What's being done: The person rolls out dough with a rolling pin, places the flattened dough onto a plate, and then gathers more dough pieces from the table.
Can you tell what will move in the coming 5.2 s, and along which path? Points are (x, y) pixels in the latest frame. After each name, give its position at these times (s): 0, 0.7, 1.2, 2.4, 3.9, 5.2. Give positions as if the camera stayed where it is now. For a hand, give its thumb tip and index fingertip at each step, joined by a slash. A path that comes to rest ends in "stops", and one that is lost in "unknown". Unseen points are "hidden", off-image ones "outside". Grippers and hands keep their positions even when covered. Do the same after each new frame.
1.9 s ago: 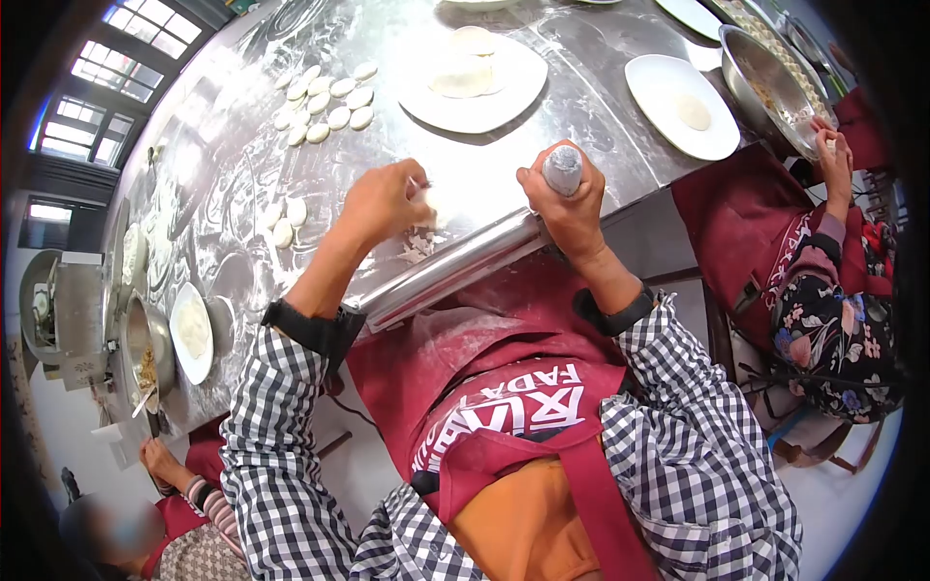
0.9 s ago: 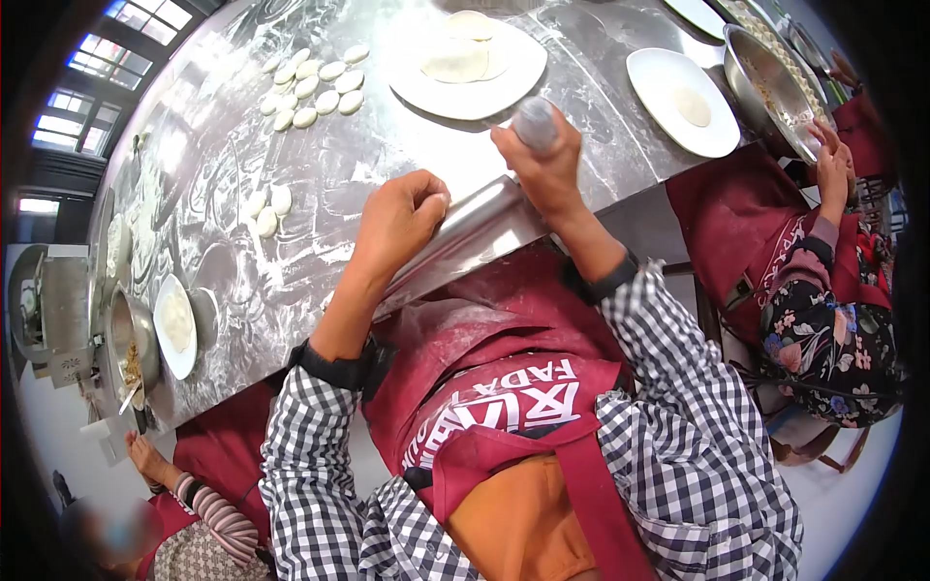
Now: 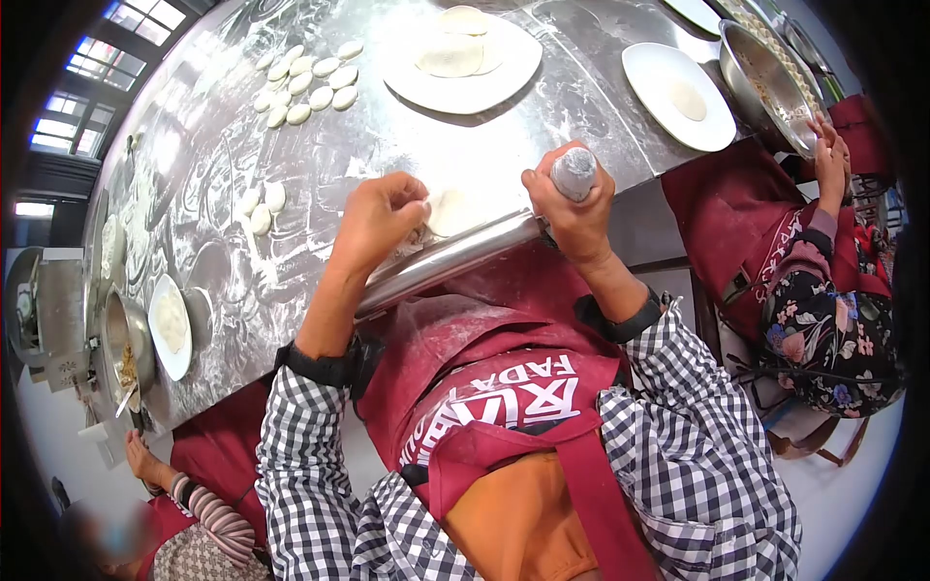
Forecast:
steel rolling pin with upright handle: (456, 254) (453, 226) (462, 244) (455, 229) (457, 251) (440, 249)
white dough piece: (448, 212) (453, 194) (451, 196) (446, 188) (449, 207) (449, 46)
white dough piece: (275, 196) (275, 196) (275, 196) (275, 196) (275, 196) (360, 175)
left hand: (421, 207)/(423, 205) (432, 199)/(437, 194) (426, 209)/(431, 203) (436, 193)/(435, 184) (439, 196)/(442, 191) (364, 195)/(361, 176)
right hand: (524, 174)/(544, 174) (501, 133)/(518, 132) (517, 158)/(540, 162) (498, 132)/(517, 134) (526, 172)/(548, 176) (514, 152)/(539, 154)

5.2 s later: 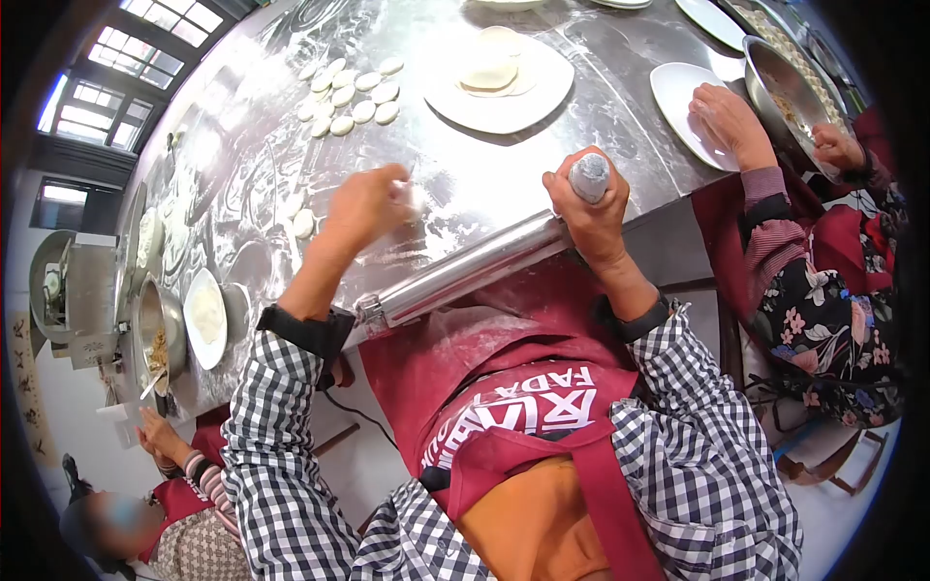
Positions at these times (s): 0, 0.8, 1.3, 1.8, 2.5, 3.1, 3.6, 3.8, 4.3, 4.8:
steel rolling pin with upright handle: (474, 264) (487, 235) (488, 234) (486, 230) (486, 260) (486, 261) (487, 254) (481, 236) (485, 261) (485, 259)
white dough piece: (403, 193) (482, 202) (488, 203) (486, 202) (477, 217) (475, 212) (479, 213) (484, 196) (472, 220) (469, 216)
left hand: (405, 209)/(402, 191) (476, 205)/(478, 200) (474, 201)/(476, 194) (470, 201)/(474, 195) (453, 209)/(456, 204) (456, 212)/(461, 204) (468, 200)/(470, 199) (473, 197)/(476, 194) (460, 223)/(465, 217) (464, 204)/(468, 198)
right hand: (544, 179)/(567, 180) (532, 155)/(552, 157) (530, 149)/(547, 147) (525, 141)/(544, 142) (551, 188)/(571, 189) (549, 183)/(566, 184) (544, 176)/(563, 177) (519, 142)/(534, 141) (547, 189)/(564, 188) (549, 184)/(565, 187)

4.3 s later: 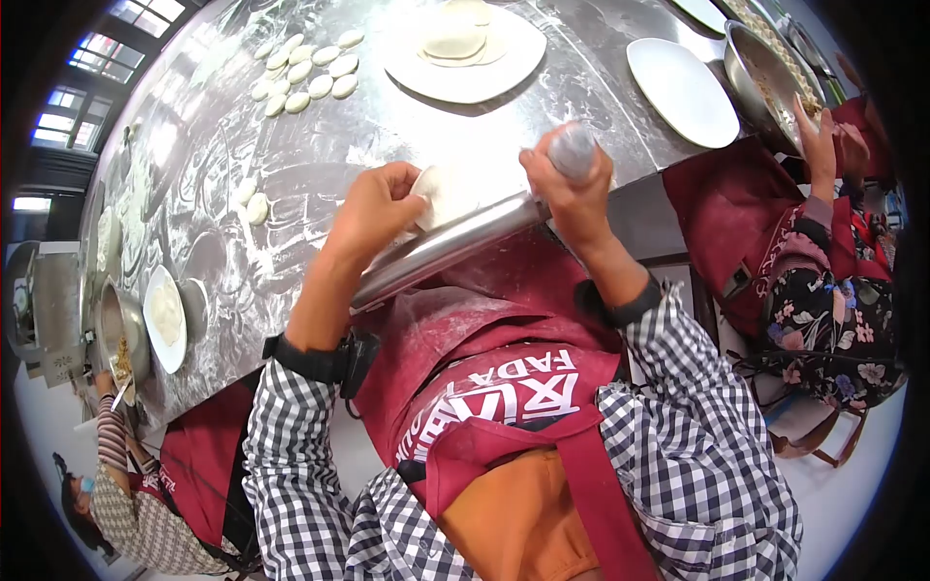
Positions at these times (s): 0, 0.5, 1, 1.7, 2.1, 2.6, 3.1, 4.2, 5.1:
steel rolling pin with upright handle: (455, 240) (455, 238) (458, 230) (453, 232) (437, 237) (442, 237) (450, 207) (443, 202) (449, 226)
white dough piece: (439, 195) (437, 193) (441, 192) (433, 69) (451, 39) stops
white dough piece: (257, 208) (257, 208) (257, 208) (257, 208) (259, 204) (412, 184) (452, 174) hidden (446, 184)
left hand: (425, 199)/(430, 193) (429, 178)/(433, 171) (424, 162)/(428, 154) (410, 65)/(412, 59) (254, 204)/(249, 199) (407, 190)/(404, 163) (444, 174)/(449, 164) (430, 172)/(432, 170) (424, 193)/(428, 188)
right hand: (523, 159)/(541, 158) (525, 154)/(543, 157) (518, 139)/(539, 139) (522, 147)/(545, 148) (514, 136)/(538, 138) (517, 139)/(538, 141) (488, 105)/(511, 101) (489, 98)/(508, 98) (514, 137)/(535, 137)

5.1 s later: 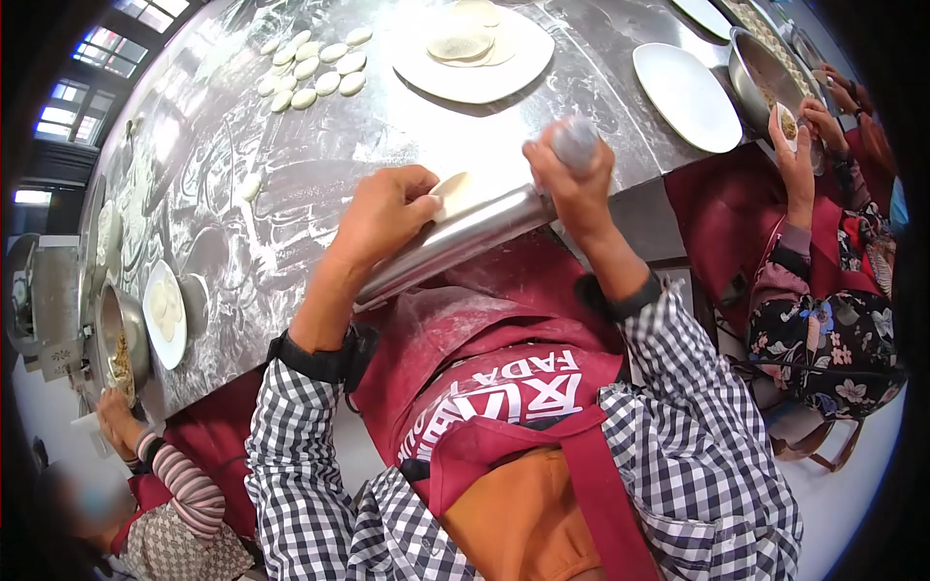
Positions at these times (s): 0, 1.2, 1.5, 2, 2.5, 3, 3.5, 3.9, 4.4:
steel rolling pin with upright handle: (456, 232) (460, 238) (459, 223) (456, 209) (453, 212) (459, 218) (457, 217) (458, 247) (450, 244)
white dough piece: (455, 192) (449, 196) (454, 179) (458, 169) (455, 169) (458, 179) (457, 181) (450, 201) (456, 42)
left hand: (433, 199)/(435, 193) (442, 188)/(442, 186) (453, 182)/(447, 177) (448, 173)/(443, 170) (450, 169)/(445, 163) (448, 179)/(446, 171) (445, 186)/(448, 178) (445, 191)/(442, 187) (325, 97)/(322, 86)
right hand: (523, 148)/(543, 148) (522, 153)/(542, 155) (511, 132)/(530, 133) (499, 113)/(518, 115) (494, 112)/(513, 113) (500, 121)/(520, 122) (503, 121)/(521, 123) (531, 168)/(553, 169) (526, 159)/(550, 162)

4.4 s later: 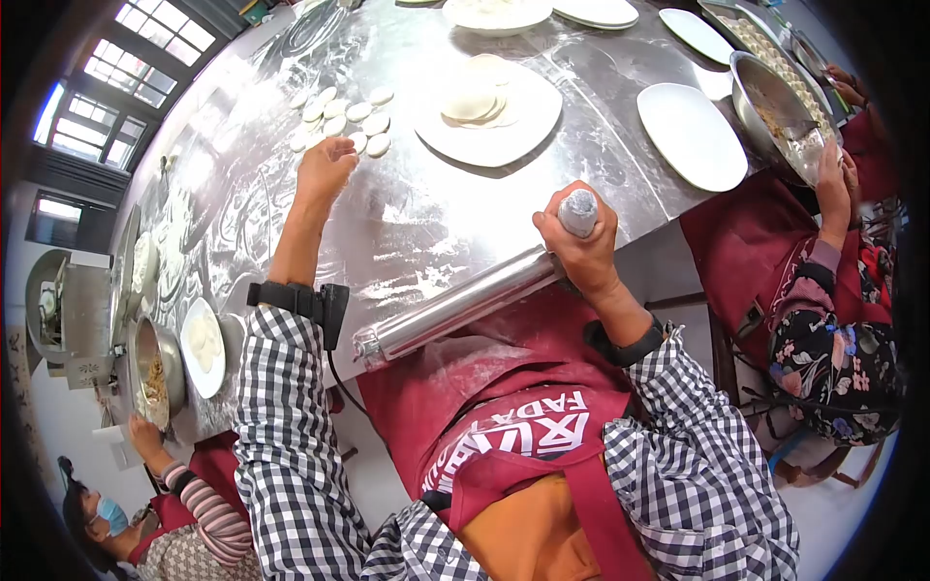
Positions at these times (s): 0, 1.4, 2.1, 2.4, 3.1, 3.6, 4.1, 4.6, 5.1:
steel rolling pin with upright handle: (468, 298) (482, 276) (483, 281) (475, 269) (478, 271) (475, 268) (479, 279) (481, 297) (485, 304)
white dough piece: (378, 144) (476, 238) (482, 247) hidden hidden hidden (485, 243) stops
left hand: (352, 156)/(349, 144) (476, 239)/(471, 231) (469, 237)/(471, 230) (474, 231)/(471, 229) (480, 230)/(482, 228) (477, 228)/(479, 226) (467, 249)/(468, 247) (470, 256)/(474, 247) (472, 245)/(474, 237)
right hand: (535, 217)/(557, 217) (514, 192)/(535, 186) (528, 203)/(547, 204) (505, 176)/(525, 175) (508, 178)/(524, 176) (503, 172)/(520, 170) (518, 190)/(539, 191) (538, 222)/(556, 221) (543, 233)/(562, 232)

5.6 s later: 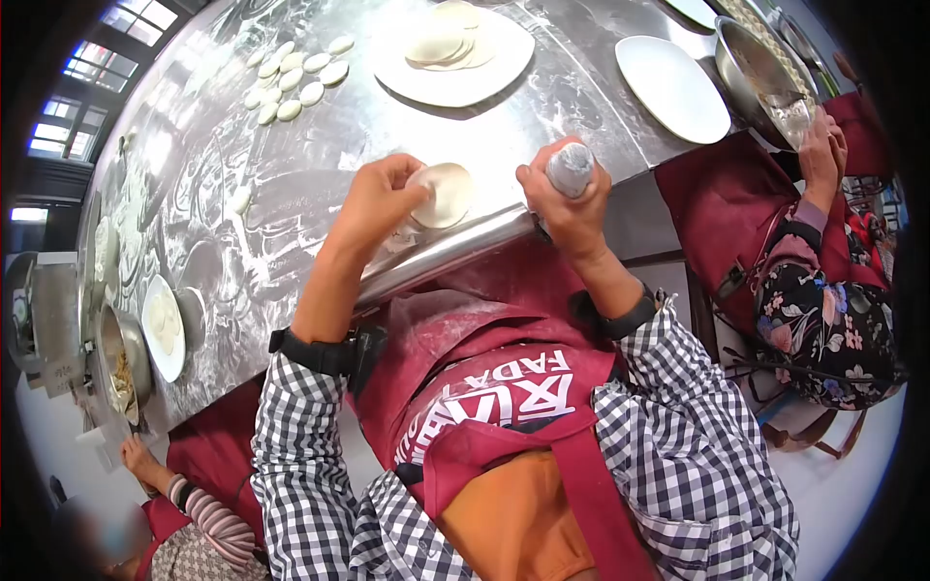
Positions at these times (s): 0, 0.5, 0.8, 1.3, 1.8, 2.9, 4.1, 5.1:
steel rolling pin with upright handle: (450, 248) (453, 251) (441, 214) (443, 244) (431, 254) (444, 249) (453, 254) (446, 239)
white dough piece: (442, 195) (441, 196) (447, 174) (423, 179) (488, 31) stops
white dough piece: (241, 198) (241, 198) (241, 198) (241, 198) (241, 198) (436, 213) (450, 219) (439, 207)
left hand: (428, 189)/(434, 188) (426, 177)/(429, 170) (435, 171)/(441, 163) (417, 152)/(421, 149) (226, 174)/(212, 158) (434, 211)/(424, 193) (440, 204)/(444, 196) (420, 198)/(426, 195)
right hand: (516, 165)/(537, 166) (518, 170)/(539, 171) (474, 109)/(495, 110) (516, 160)/(539, 160) (516, 166)/(538, 165) (514, 164)/(539, 164) (520, 183)/(539, 182) (505, 149)/(523, 147)

